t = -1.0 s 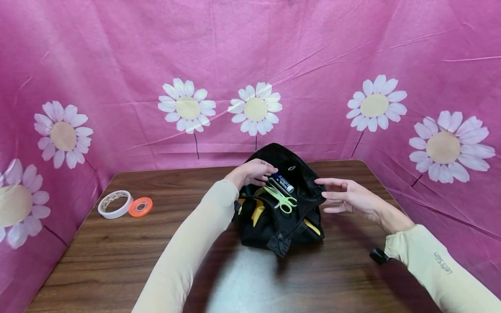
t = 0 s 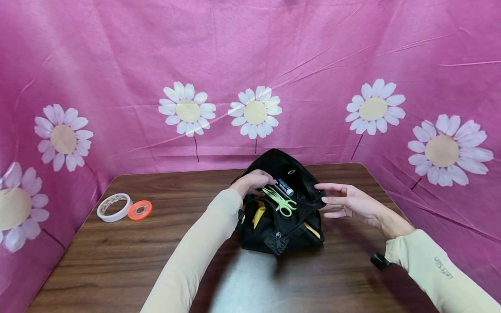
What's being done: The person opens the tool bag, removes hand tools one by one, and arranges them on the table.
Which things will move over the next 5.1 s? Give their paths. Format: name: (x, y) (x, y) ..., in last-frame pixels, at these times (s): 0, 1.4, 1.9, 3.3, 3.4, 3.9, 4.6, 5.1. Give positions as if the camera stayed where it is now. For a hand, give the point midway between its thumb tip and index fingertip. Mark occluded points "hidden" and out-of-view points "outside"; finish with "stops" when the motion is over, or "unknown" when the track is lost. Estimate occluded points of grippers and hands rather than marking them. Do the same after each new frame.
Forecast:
light green scissors: (280, 203) (287, 205) (290, 206) (283, 198) (284, 192) (246, 176) (165, 202) (157, 216)
left hand: (281, 183) (289, 179) (287, 181) (284, 165) (281, 158) (239, 139) (165, 166) (159, 185)

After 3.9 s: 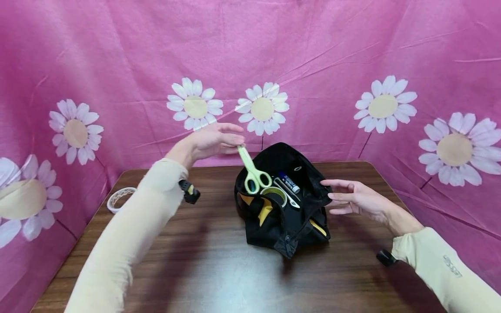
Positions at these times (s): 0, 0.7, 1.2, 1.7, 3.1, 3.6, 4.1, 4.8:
light green scissors: (253, 172) (174, 197) (166, 211) (166, 210) (167, 206) stops
left hand: (246, 135) (173, 161) (167, 180) (169, 184) (173, 180) (204, 161) (255, 133) (302, 163)
right hand: (332, 192) (332, 192) (331, 191) (330, 192) (331, 191) (330, 189) (326, 180) (326, 180)

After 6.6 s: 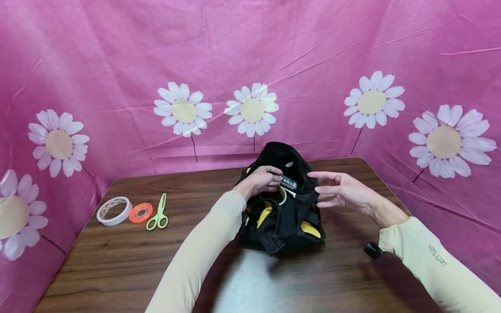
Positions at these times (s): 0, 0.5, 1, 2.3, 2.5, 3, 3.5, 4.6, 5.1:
white tape roll with yellow core: (274, 196) (274, 196) (273, 194) (276, 181) (274, 182) (277, 170) (251, 162) (177, 198) (182, 198)
left hand: (288, 177) (283, 177) (276, 186) (283, 172) (289, 179) (286, 166) (262, 153) (181, 194) (179, 199)

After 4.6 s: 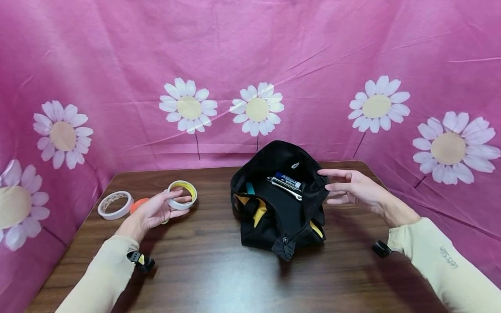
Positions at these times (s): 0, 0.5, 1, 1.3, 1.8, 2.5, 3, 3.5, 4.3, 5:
left hand: (184, 191) (182, 196) (176, 195) (177, 197) (175, 193) (249, 152) (288, 150) (296, 157) (294, 180) (291, 182)
right hand: (329, 180) (331, 181) (331, 182) (333, 181) (337, 178) (336, 181) (337, 181) (337, 183) stops

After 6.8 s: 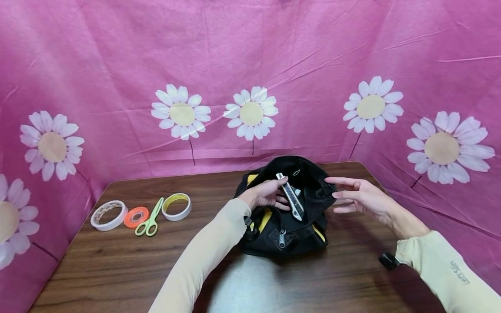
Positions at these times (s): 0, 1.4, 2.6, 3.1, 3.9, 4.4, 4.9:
white and black utility knife: (291, 197) (269, 165) (204, 204) (203, 212) stops
left hand: (296, 184) (280, 158) (211, 206) (211, 213) (205, 218) (201, 216) (228, 186)

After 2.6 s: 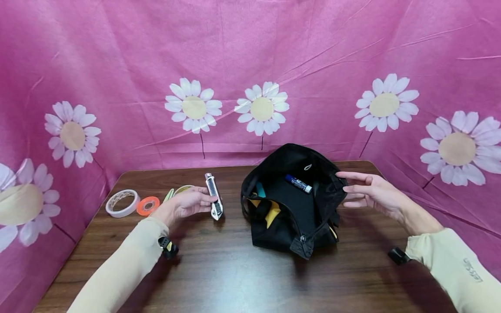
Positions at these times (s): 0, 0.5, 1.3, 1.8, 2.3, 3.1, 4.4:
white and black utility knife: (214, 197) (212, 204) stops
teal tool: (260, 190) (260, 190) (260, 190) (260, 190) (260, 190) hidden (293, 197)
left hand: (220, 199) (220, 206) (214, 210) (210, 209) (238, 180) (284, 175) (295, 192)

